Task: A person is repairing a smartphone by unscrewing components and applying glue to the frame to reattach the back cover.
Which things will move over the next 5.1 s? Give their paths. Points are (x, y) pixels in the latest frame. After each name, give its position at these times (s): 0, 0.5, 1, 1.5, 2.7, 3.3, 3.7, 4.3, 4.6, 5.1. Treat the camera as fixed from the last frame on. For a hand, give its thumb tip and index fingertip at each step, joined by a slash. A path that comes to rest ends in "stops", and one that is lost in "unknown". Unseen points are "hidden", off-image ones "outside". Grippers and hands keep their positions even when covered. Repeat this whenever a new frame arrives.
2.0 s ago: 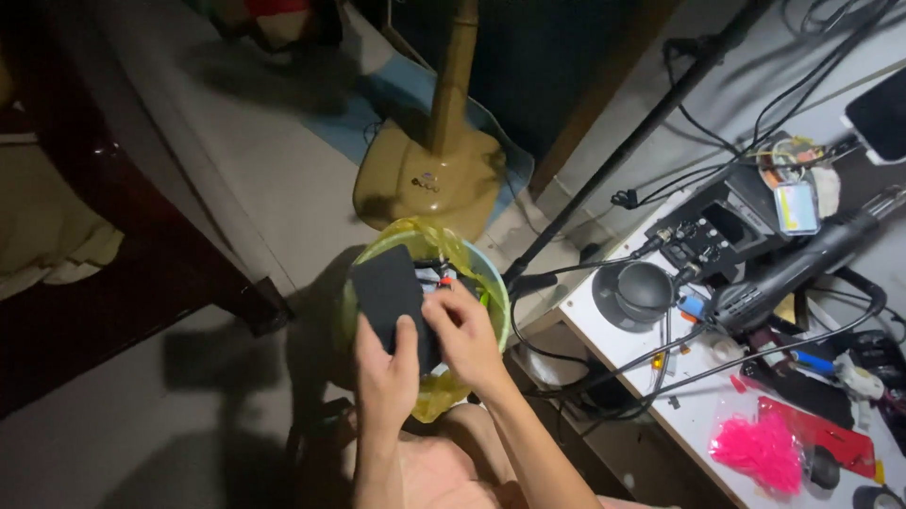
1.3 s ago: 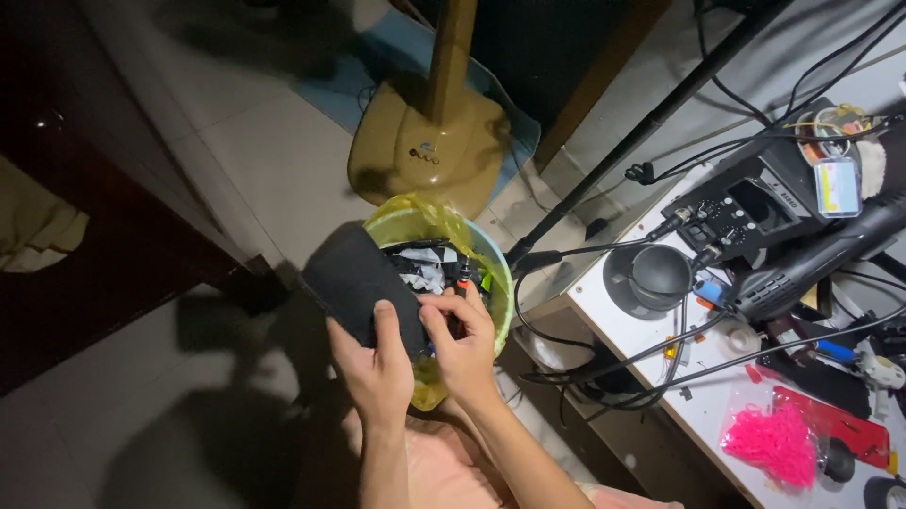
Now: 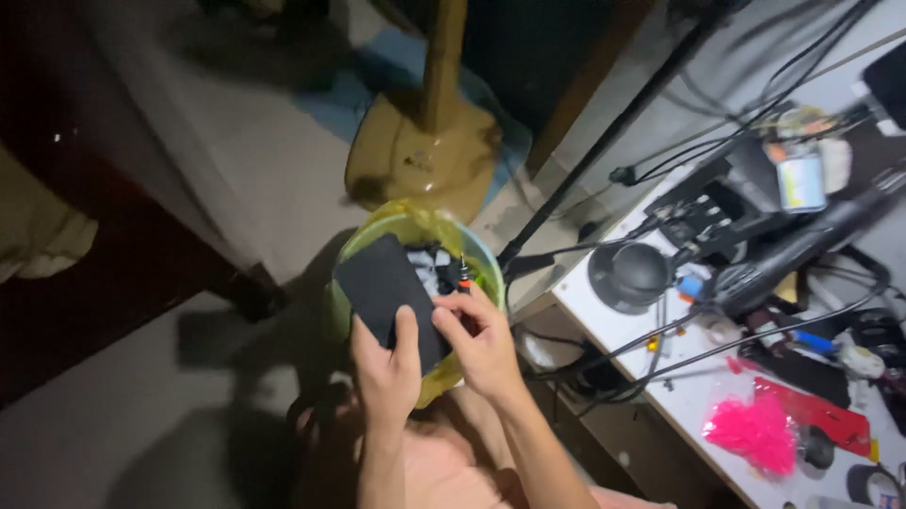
phone back cover: (391, 300) (391, 301) (375, 301) (381, 299) (397, 298) (393, 298) (368, 300) (558, 437) (645, 471) outside
orange and black screwdriver: (464, 287) (468, 296) (462, 298) (466, 251) (467, 267) (468, 270) (480, 295) (679, 362) (728, 425) outside
left hand: (409, 317)/(397, 299) (407, 310)/(399, 294) (397, 309)/(384, 293) (397, 307)/(388, 291) (409, 313)/(409, 303) (409, 312)/(403, 298) (378, 311)/(372, 299) (517, 418)/(533, 388) (569, 457)/(569, 444) outside
right hand: (439, 314)/(432, 310) (441, 327)/(432, 321) (433, 325)/(430, 325) (436, 269)/(431, 286) (437, 312)/(432, 299) (436, 309)/(429, 296) (463, 322)/(448, 318) (637, 411)/(628, 420) outside/(688, 452) outside

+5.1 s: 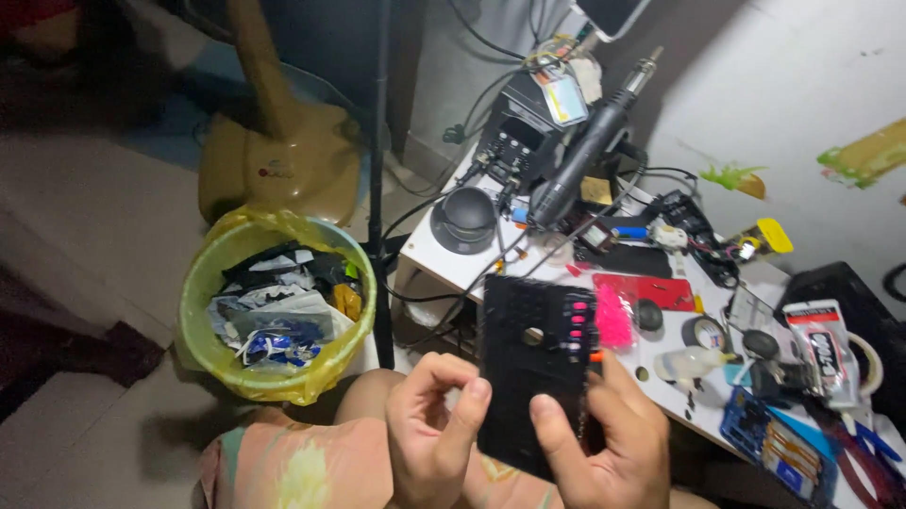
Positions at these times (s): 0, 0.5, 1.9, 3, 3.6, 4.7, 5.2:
phone back cover: (537, 375) (515, 401) (436, 350) (330, 309) (354, 287) (343, 371) (432, 480)
orange and black screwdriver: (596, 359) (568, 369) hidden hidden hidden hidden (450, 434)
left hand: (480, 394)/(477, 393) (464, 382)/(459, 414) (397, 352)/(402, 343) (298, 290)/(302, 299) (319, 322)/(325, 295) (324, 306)/(339, 294) (404, 398)/(409, 390)
right hand: (543, 416)/(540, 385) (534, 433)/(513, 406) (447, 368)/(430, 354) (335, 328)/(322, 315) (358, 299)/(347, 291) (363, 378)/(347, 365) outside/(439, 502)

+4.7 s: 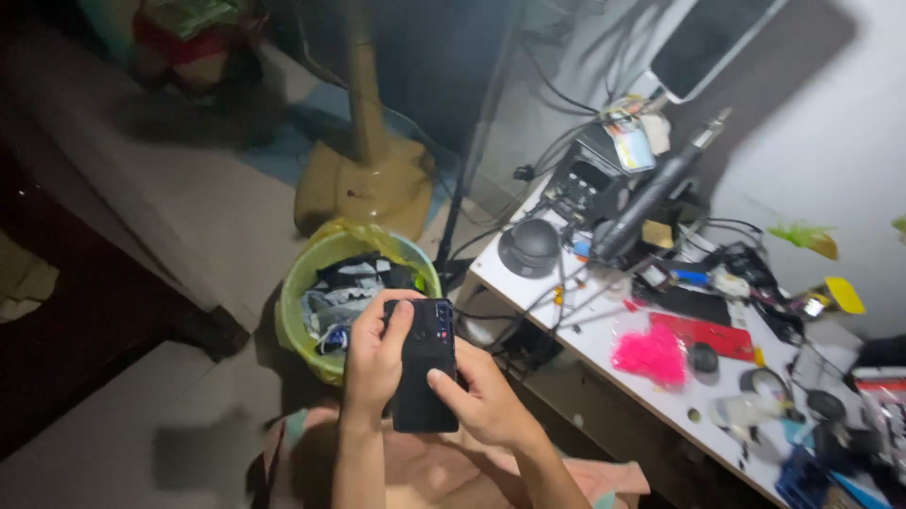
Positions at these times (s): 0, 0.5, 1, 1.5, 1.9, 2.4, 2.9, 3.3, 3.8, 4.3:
phone back cover: (422, 365) (502, 467) (533, 478) (519, 416) (482, 386) (446, 378) (457, 367) stops
orange and black screwdriver: hidden (517, 411) (551, 415) (551, 417) (552, 419) (541, 385) (546, 374) (541, 366) (526, 367) (518, 368)
left hand: (411, 306)/(424, 298) (482, 391)/(485, 385) (458, 403)/(516, 358) (463, 378)/(500, 315) (413, 370)/(450, 301) (412, 363)/(432, 310) (470, 368)/(445, 317) (480, 375)/(449, 332) (480, 378)/(457, 345) (471, 372)/(455, 340)
right hand: (439, 373)/(425, 361) (523, 498)/(509, 486) (557, 490)/(536, 482) (565, 412)/(559, 388) (555, 435)/(550, 390) (541, 421)/(519, 402) (539, 421)/(539, 417) (534, 409)/(547, 414) (533, 410)/(542, 421) (529, 413)/(532, 417)

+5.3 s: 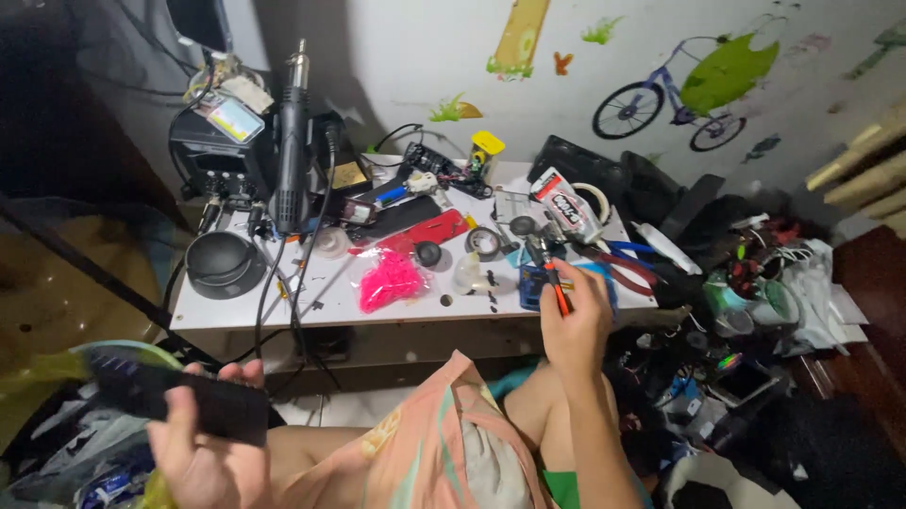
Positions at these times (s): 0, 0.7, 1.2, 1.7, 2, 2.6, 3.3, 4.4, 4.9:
phone back cover: (181, 397) (250, 360) (241, 339) (241, 332) (241, 326) (257, 316) (400, 440) (373, 414) (336, 418)
orange and black screwdriver: (556, 287) (513, 268) stops
small translucent squeeze bottle: (469, 273) (470, 273) (437, 318) (392, 366) (387, 362) (399, 358) (503, 302) (501, 311) (490, 341)
left hand: (174, 398)/(186, 375) (324, 405)/(254, 346) (313, 385)/(300, 359) (305, 373)/(285, 348) (304, 375)/(281, 344) (304, 370)/(269, 342) (315, 483)/(285, 474) (323, 440)/(291, 444) (274, 450)/(243, 433)
right hand: (546, 293)/(551, 266) (475, 291)/(488, 246) (437, 332)/(443, 293) (393, 393)/(389, 342) (387, 389)/(381, 342) (401, 385)/(393, 339) (503, 317)/(514, 272) (499, 329)/(517, 282) (502, 354)/(530, 271)

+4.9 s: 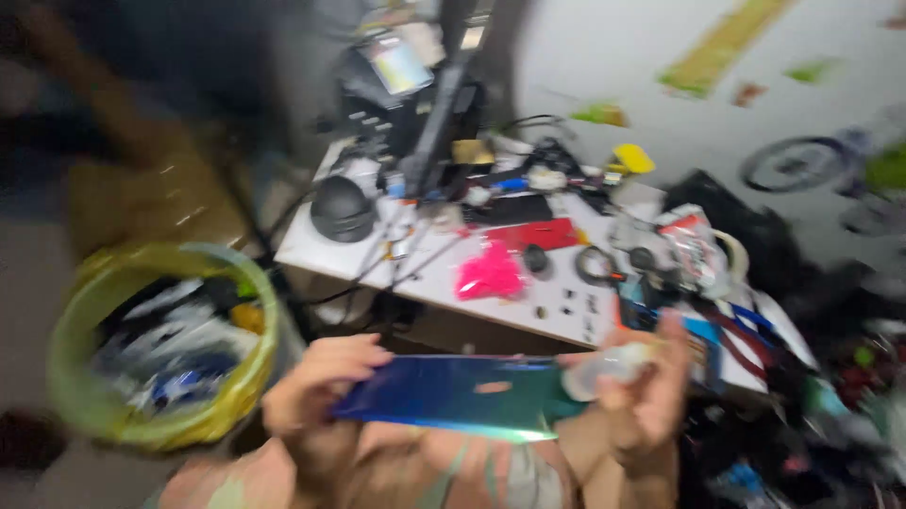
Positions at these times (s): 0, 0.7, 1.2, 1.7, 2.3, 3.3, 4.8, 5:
phone back cover: (453, 396) (368, 286) (371, 279) (361, 283) (367, 286) (370, 259) (441, 303) (452, 315)
small translucent squeeze bottle: (604, 372) (559, 440) (572, 423) (572, 398) (572, 391) (571, 390) (585, 299) (585, 299)
left hand: (390, 404)/(367, 378) (367, 345)/(336, 335) (375, 343)/(345, 326) (364, 341)/(335, 325) (367, 346)/(339, 328) (390, 338)/(363, 309) (448, 374)/(435, 332) (453, 388)/(444, 343)
right hand: (610, 389)/(671, 316) (568, 447)/(587, 367) (580, 430)/(592, 361) (576, 409)/(598, 350) (577, 401)/(599, 343) (574, 400)/(601, 340) (494, 398)/(480, 372) (510, 380)/(492, 362)

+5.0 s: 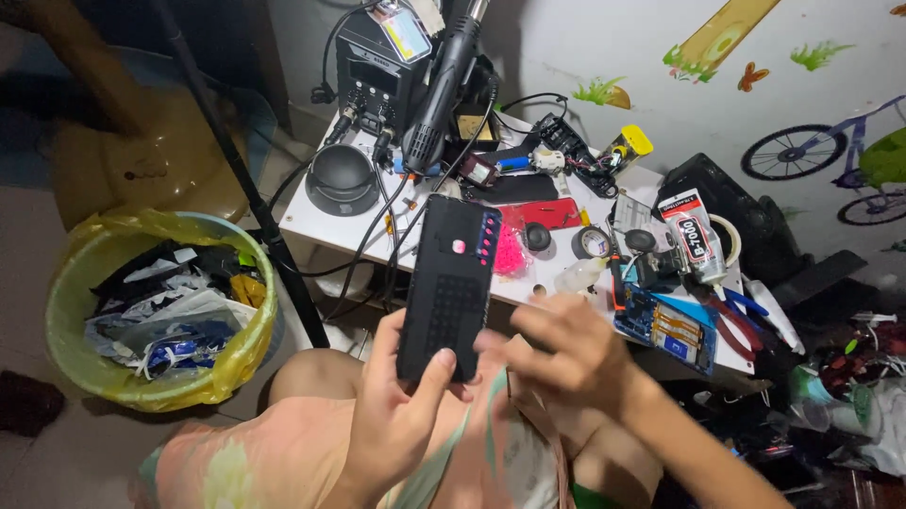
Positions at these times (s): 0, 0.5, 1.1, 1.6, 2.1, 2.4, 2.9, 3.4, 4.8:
phone back cover: (449, 288) (459, 299) (464, 301) (436, 295) (427, 295) (414, 287) (393, 283) stops
left hand: (449, 360)/(439, 316) (452, 372)/(445, 323) (457, 378)/(443, 327) (459, 374)/(441, 347) (455, 374)/(434, 341) (440, 363)/(423, 335) (422, 354)/(408, 331) stops
right hand: (505, 354)/(487, 335) (513, 375)/(481, 371) (512, 381)/(491, 377) (492, 380)/(486, 359) (478, 365)/(488, 360) (472, 353)/(480, 359) (454, 351)/(458, 346) (444, 337)/(452, 344) (446, 328)/(450, 335)

